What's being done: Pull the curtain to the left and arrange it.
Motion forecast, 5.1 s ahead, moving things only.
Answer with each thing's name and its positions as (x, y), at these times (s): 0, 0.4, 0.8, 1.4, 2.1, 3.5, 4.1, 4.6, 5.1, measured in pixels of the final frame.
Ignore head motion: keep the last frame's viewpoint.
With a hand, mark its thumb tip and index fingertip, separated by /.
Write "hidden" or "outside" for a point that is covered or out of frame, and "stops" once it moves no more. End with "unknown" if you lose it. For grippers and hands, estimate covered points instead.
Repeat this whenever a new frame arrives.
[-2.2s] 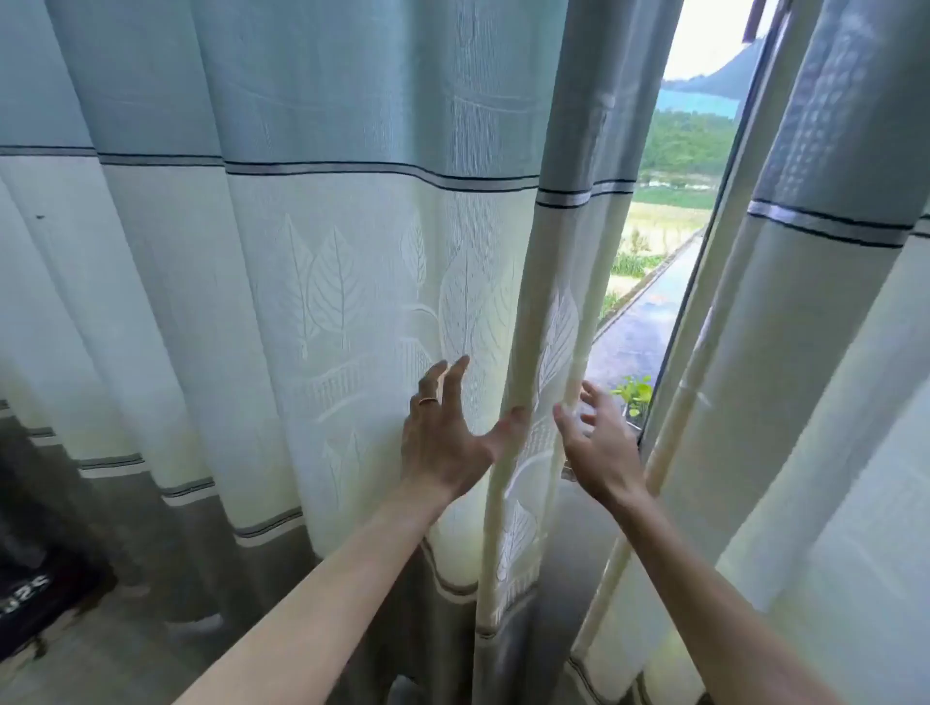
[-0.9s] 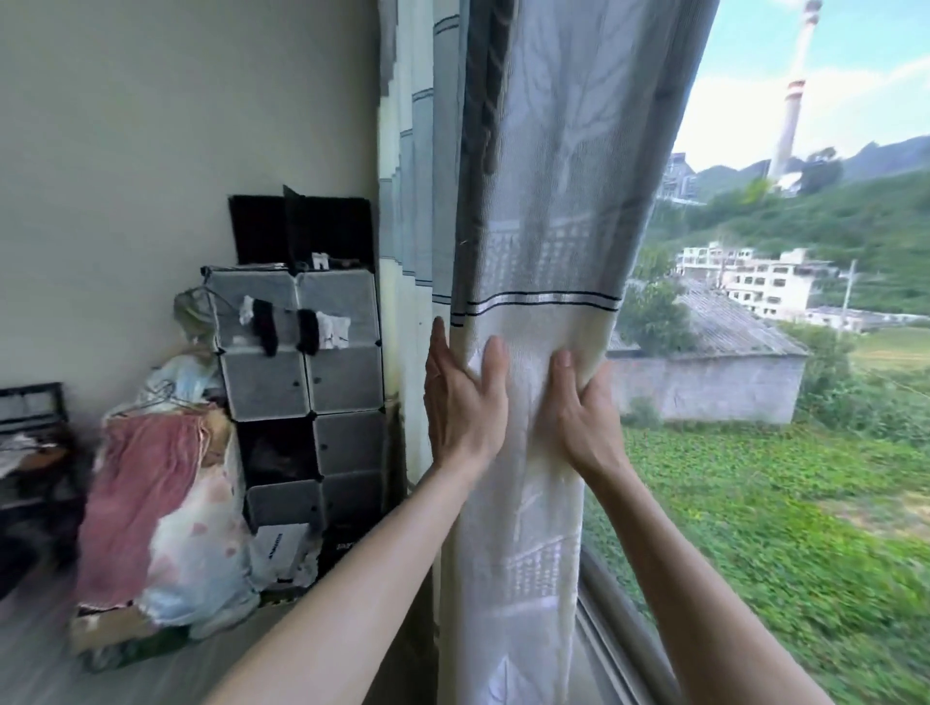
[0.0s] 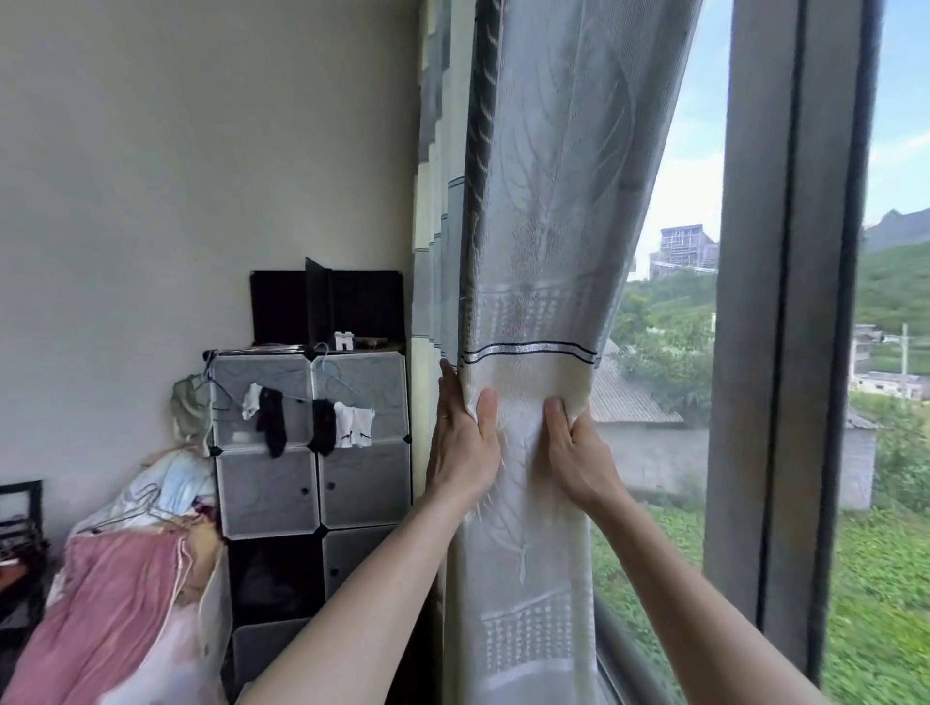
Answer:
grey and cream leaf-patterned curtain: (523, 356) (493, 344) (466, 331) (448, 318) (439, 313) (435, 319) (435, 329) (436, 328) (438, 316)
left hand: (488, 386)/(446, 360) (468, 356)/(442, 348) (444, 342)/(411, 337) (434, 324)/(409, 323) (427, 318)/(408, 316) (425, 320)/(411, 317) (423, 331)/(420, 335) (422, 339)/(417, 340) (430, 321)/(411, 314)
right hand: (555, 399)/(558, 392) (510, 366)/(508, 367) (478, 347)/(482, 343) (458, 330)/(462, 332) (447, 322)/(452, 321) (440, 326)/(449, 320) (442, 324)/(450, 327) (441, 334)/(445, 340) (439, 325)/(451, 324)

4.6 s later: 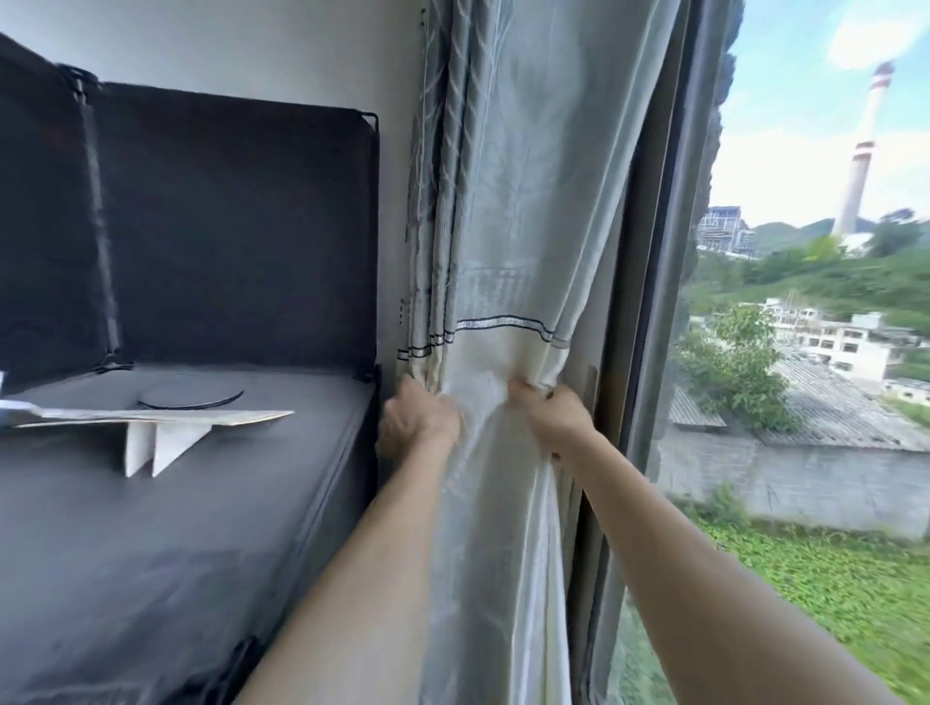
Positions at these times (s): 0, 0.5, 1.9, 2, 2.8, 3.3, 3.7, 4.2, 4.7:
grey and cream leaf-patterned curtain: (494, 349) (581, 334) outside outside (514, 147) (496, 164) (492, 186) (494, 206) (505, 263)
left hand: (437, 394)/(415, 392) (513, 367)/(370, 292) outside outside (488, 149)/(471, 66) (473, 172)/(461, 112) (474, 171)/(463, 114) (462, 273)/(454, 201) (452, 317)/(455, 226)
right hand: (515, 378)/(525, 393) (578, 401)/(641, 381) outside outside (535, 123)/(577, 65) (513, 150)/(543, 112) (509, 151)/(538, 115) (494, 263)/(530, 216) (504, 354)/(526, 287)

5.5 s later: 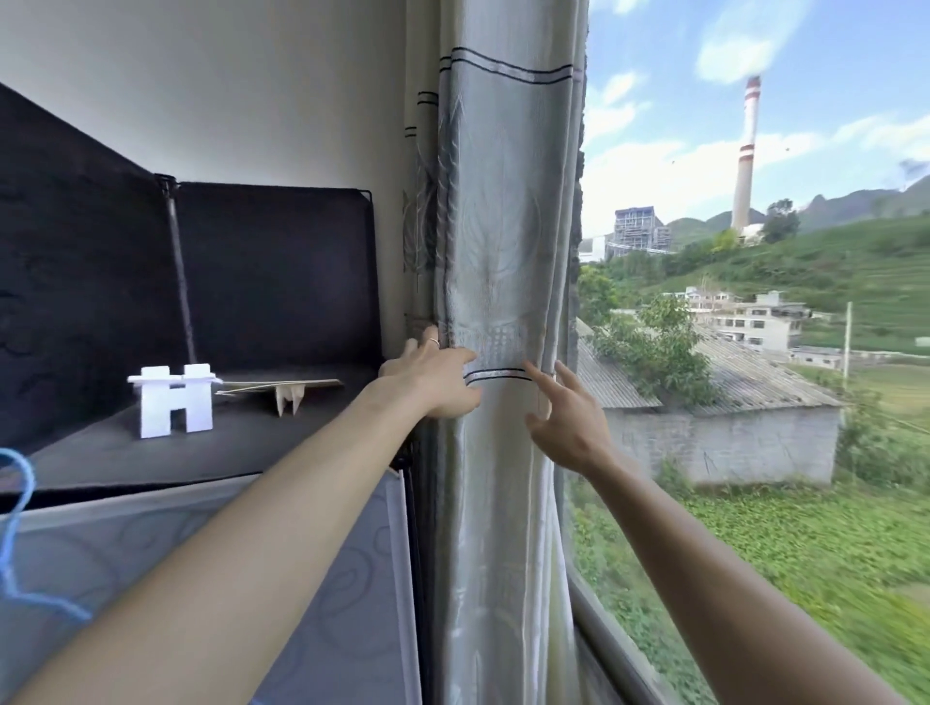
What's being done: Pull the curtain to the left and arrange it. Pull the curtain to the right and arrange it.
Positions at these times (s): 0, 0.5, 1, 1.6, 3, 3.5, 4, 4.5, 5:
grey and cream leaf-patterned curtain: (497, 342) (479, 460) stops
left hand: (476, 389)/(474, 346) (587, 559)/(580, 504) outside unknown
right hand: (533, 414)/(528, 360) (657, 606)/(633, 543) unknown

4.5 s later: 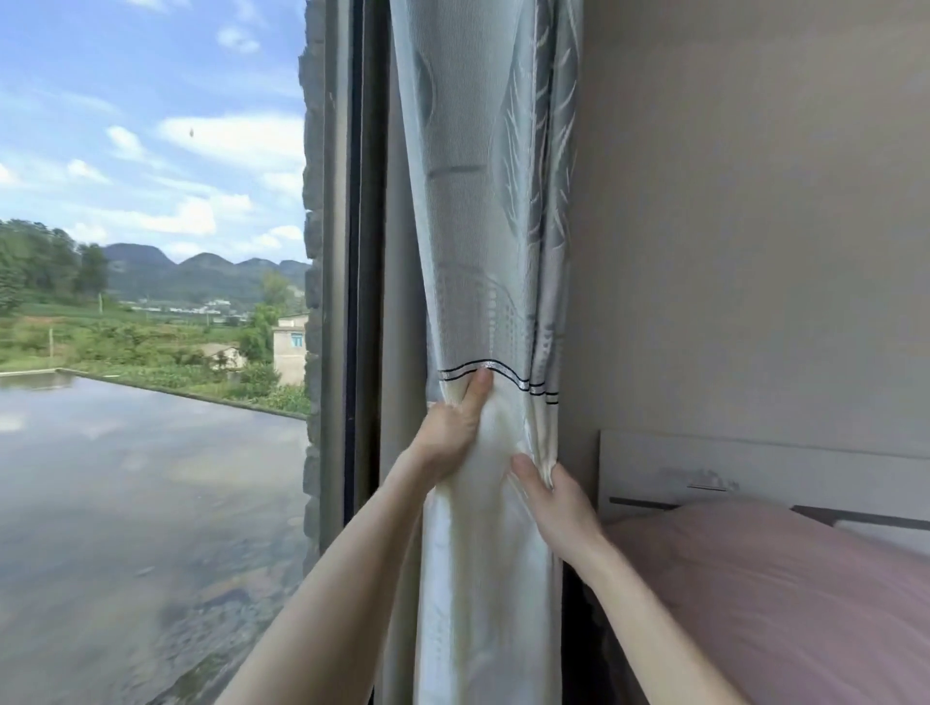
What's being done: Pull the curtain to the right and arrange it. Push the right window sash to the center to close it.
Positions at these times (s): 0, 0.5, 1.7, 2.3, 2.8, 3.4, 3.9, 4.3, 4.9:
grey and cream leaf-patterned curtain: (494, 356) (506, 360) (519, 352) (516, 367) (490, 396) (393, 522) hidden hidden hidden
left hand: (495, 368)/(497, 394) (504, 351)/(502, 377) (511, 345)/(506, 360) (490, 399)/(470, 405) (446, 478)/(438, 503) outside unknown
right hand: (516, 456)/(513, 463) (523, 404)/(518, 408) (526, 377)/(518, 382) (503, 409)/(515, 416) (442, 505)/(435, 509) outside unknown

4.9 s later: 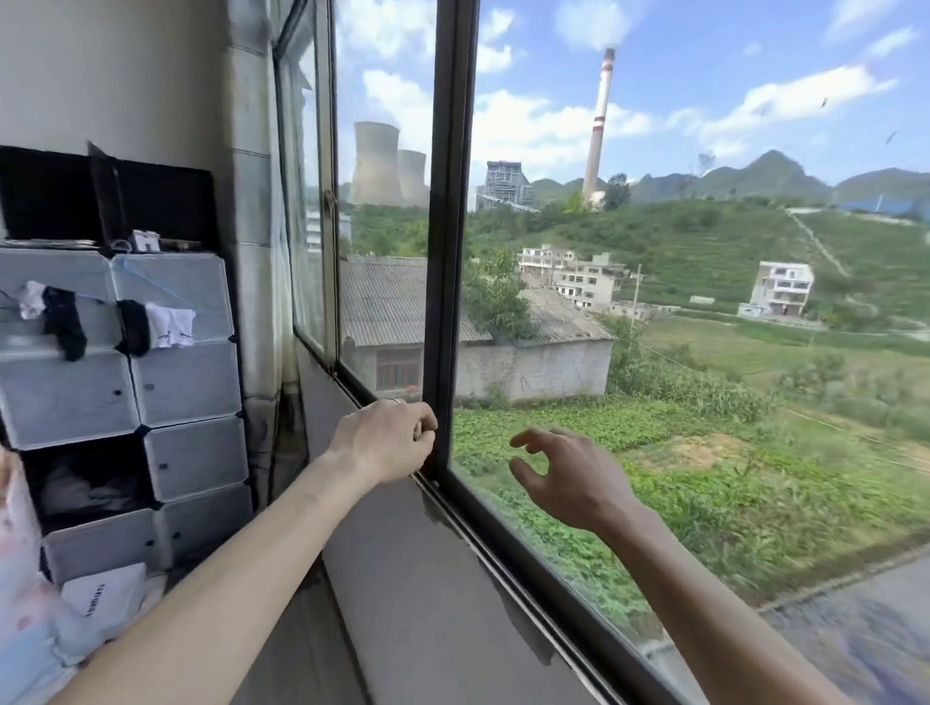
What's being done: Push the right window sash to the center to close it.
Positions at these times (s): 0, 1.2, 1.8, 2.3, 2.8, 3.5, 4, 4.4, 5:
left hand: (430, 424)/(437, 424) outside outside outside outside (923, 289)/outside (473, 404)/(487, 350) (379, 359)/(388, 320) (423, 328)/(429, 296)
right hand: (507, 455)/(507, 435) outside outside outside outside outside (544, 440)/(552, 375) (422, 407)/(431, 368) (431, 351)/(445, 319)

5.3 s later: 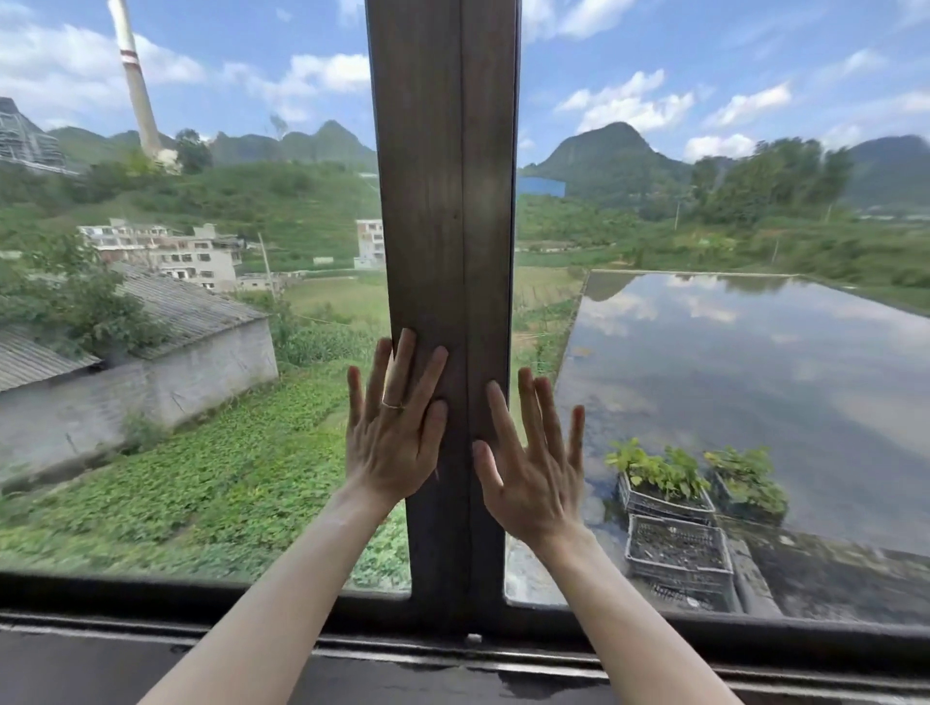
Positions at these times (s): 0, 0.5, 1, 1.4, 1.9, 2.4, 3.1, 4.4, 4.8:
dark-framed sliding window sash: (712, 305) (746, 335) (872, 324) outside outside outside outside outside outside
left hand: (437, 398)/(436, 345) (430, 405)/(430, 355) (426, 408)/(423, 358) (427, 410)/(419, 357) (673, 429)/(684, 415) (699, 419)/(730, 440) outside outside outside
right hand: (483, 438)/(499, 379) (503, 434)/(516, 381) (582, 444)/(603, 387) (660, 455)/(687, 396) (656, 538)/(736, 479) (662, 532)/(755, 487) (873, 540)/outside outside outside

